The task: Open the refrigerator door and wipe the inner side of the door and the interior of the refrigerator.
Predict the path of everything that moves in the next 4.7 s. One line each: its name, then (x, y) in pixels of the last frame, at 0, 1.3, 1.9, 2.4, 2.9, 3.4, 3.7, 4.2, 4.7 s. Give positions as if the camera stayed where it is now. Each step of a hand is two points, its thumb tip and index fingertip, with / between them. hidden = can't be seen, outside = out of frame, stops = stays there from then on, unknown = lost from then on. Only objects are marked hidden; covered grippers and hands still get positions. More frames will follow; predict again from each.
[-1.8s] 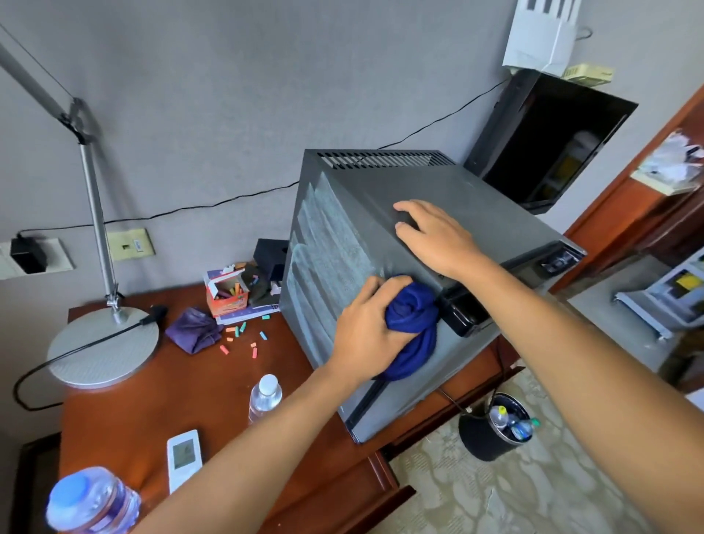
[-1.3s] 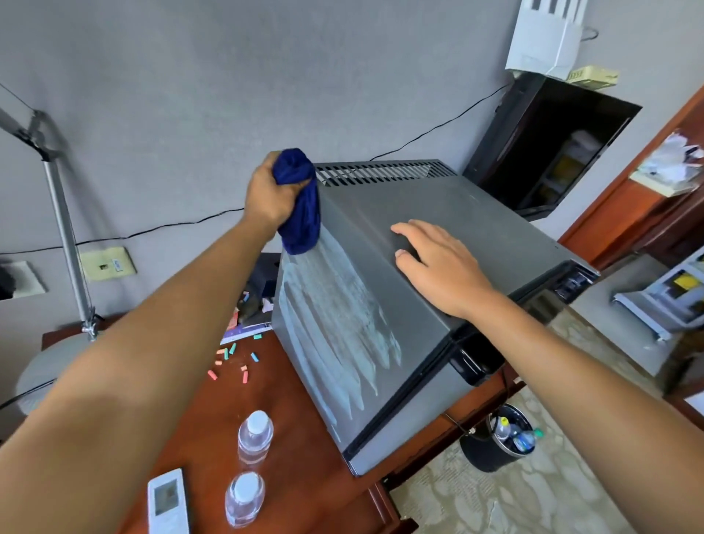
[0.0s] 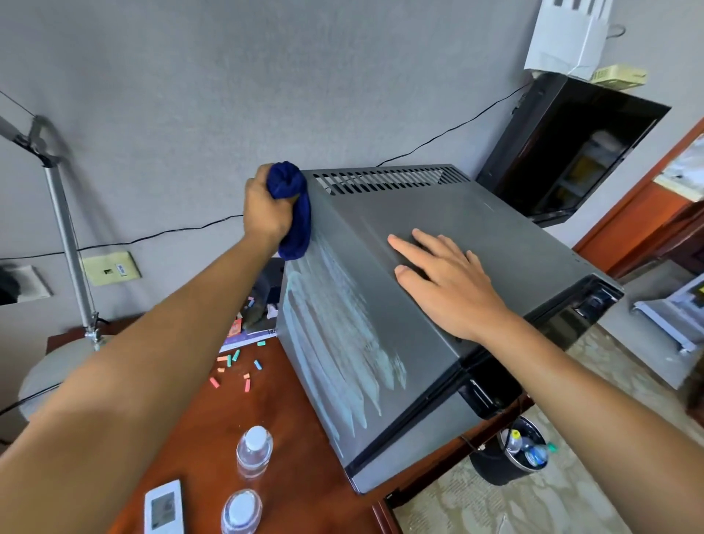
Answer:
blue cleaning cloth: (290, 209) (297, 238) (367, 333) (286, 237) (401, 410) (288, 246) (303, 260) (360, 373) (295, 266)
left hand: (291, 197)/(287, 177) (299, 230)/(296, 214) (354, 320)/(363, 287) (278, 226)/(277, 207) (380, 412)/(397, 366) (275, 252)/(278, 223) (303, 283)/(297, 244) (357, 404)/(371, 350) (290, 226)/(283, 235)

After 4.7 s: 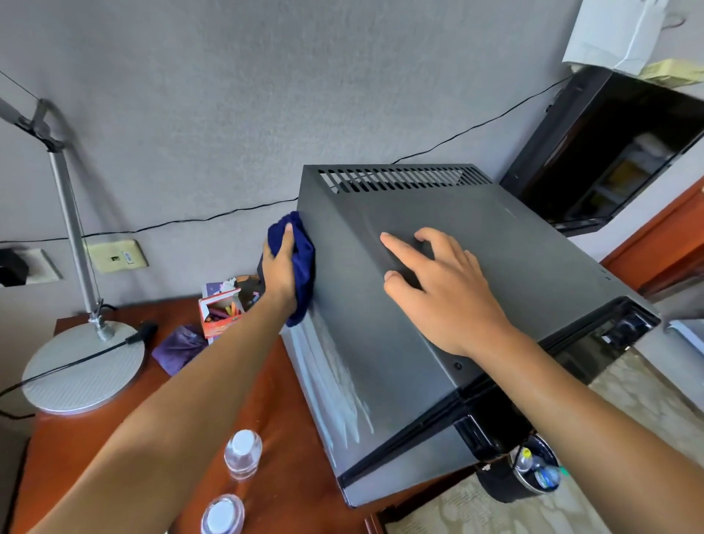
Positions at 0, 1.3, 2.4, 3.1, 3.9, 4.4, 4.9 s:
blue cleaning cloth: (296, 265) (324, 446) (315, 443) (325, 422) (349, 375) (299, 430) (344, 341)
left hand: (293, 223)/(286, 232) (316, 430)/(299, 408) (306, 446)/(310, 417) (316, 446)/(315, 396) (346, 415)/(353, 356) (305, 445)/(310, 417) (335, 375)/(347, 323)

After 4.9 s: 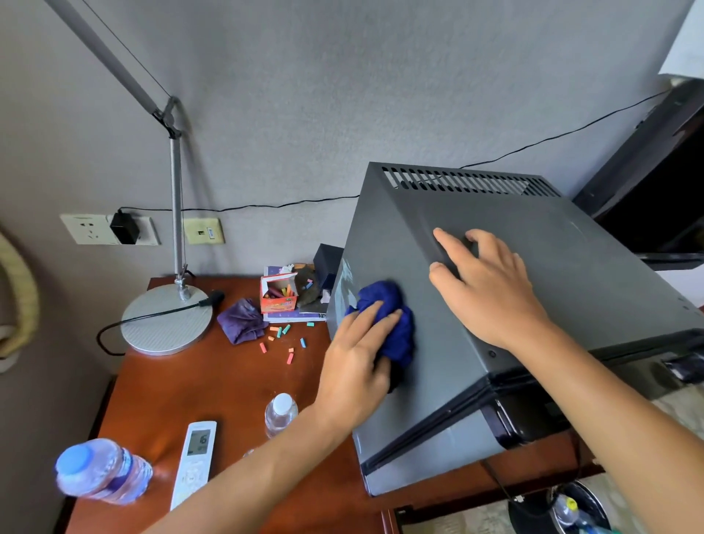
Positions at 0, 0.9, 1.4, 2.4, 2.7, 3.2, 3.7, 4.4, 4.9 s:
blue cleaning cloth: (385, 324) (358, 481) (340, 305) (337, 337) (321, 365) (354, 251) (314, 339) (329, 287) (350, 385)
left hand: (373, 353)/(391, 308) (359, 494)/(363, 468) (337, 334)/(350, 307) (344, 363)/(349, 338) (328, 373)/(336, 364) (350, 259)/(362, 241) (327, 339)/(331, 329) (330, 300)/(331, 290) (351, 416)/(353, 387)

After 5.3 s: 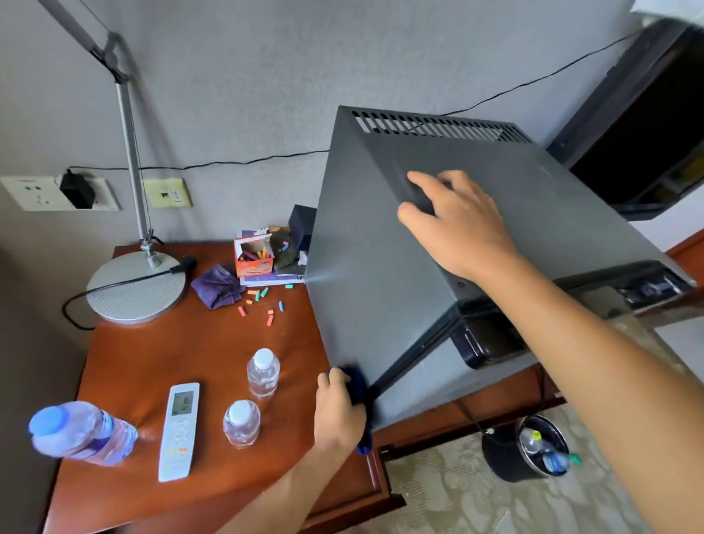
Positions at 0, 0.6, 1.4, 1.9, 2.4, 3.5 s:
blue cleaning cloth: (356, 405) (379, 389) (596, 416) (509, 404) (607, 371) (645, 378)
gray mini refrigerator door: (489, 363) (489, 363) (489, 363) (489, 363) (489, 363) (545, 415)
left hand: (352, 407)/(350, 387) (378, 381)/(366, 367) (663, 460)/(624, 399) (541, 366)/(533, 301) (559, 371)/(553, 330) outside
right hand: (407, 202)/(412, 173) (457, 249)/(436, 220) (602, 403)/(603, 370) (503, 425)/(512, 376) (620, 360)/(628, 341) (673, 376)/(656, 347)

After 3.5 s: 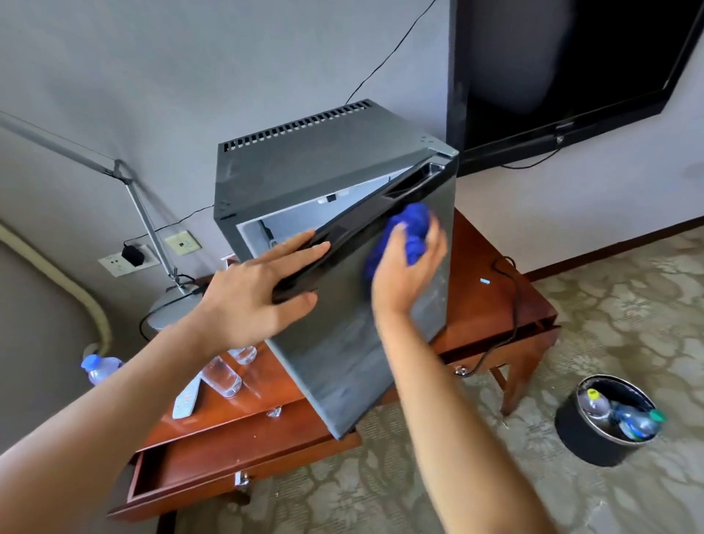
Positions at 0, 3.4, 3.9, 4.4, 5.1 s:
blue cleaning cloth: (405, 239) hidden (333, 396) (427, 333) (332, 433)
gray mini refrigerator door: (368, 299) (374, 282) (366, 273) (368, 267) (369, 261)
left hand: (315, 293)/(332, 242) (317, 257)/(329, 230) (316, 281)/(323, 218) (307, 277)/(318, 224) (301, 266)/(309, 210)

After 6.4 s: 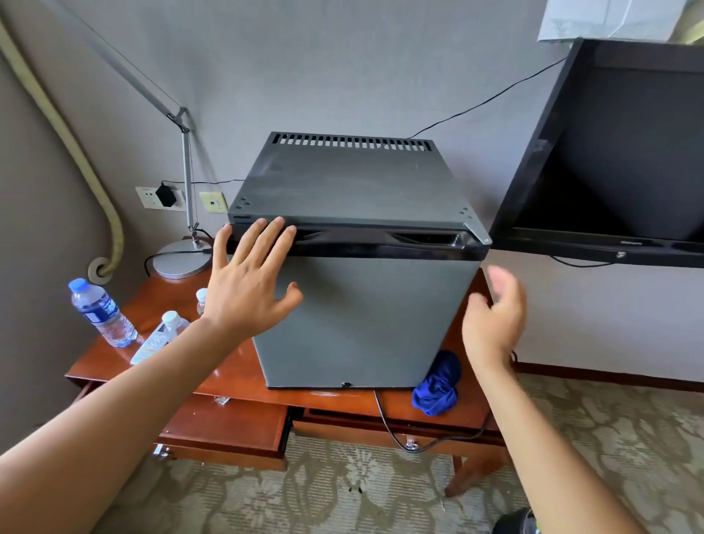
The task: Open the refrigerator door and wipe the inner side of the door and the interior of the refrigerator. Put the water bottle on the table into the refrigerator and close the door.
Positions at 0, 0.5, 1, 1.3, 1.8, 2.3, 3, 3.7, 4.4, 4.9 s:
gray mini refrigerator door: (354, 310) (350, 318) (367, 401) (460, 429) (515, 409) (492, 386) stops
small clear water bottle with white cap: (174, 325) (174, 325) (174, 325) (174, 325) (174, 325) (174, 325) (174, 325) (180, 354) (321, 314) (312, 306)
left hand: (292, 280)/(287, 227) (258, 287)/(261, 233) (208, 427)/(235, 363) (232, 489)/(253, 402) (298, 518)/(289, 404) (211, 498)/(179, 407) (110, 369)/(89, 327) (152, 361)/(145, 319) (285, 380)/(290, 329) (286, 368)/(276, 324)
right hand: (482, 300)/(490, 269) (248, 271)/(265, 221) (266, 359)/(310, 335) (358, 462)/(423, 372) (503, 462)/(561, 379) (245, 475)/(259, 392) (142, 344)/(143, 307) (179, 354)/(176, 343) (319, 315)/(318, 304) (313, 293)/(316, 280)

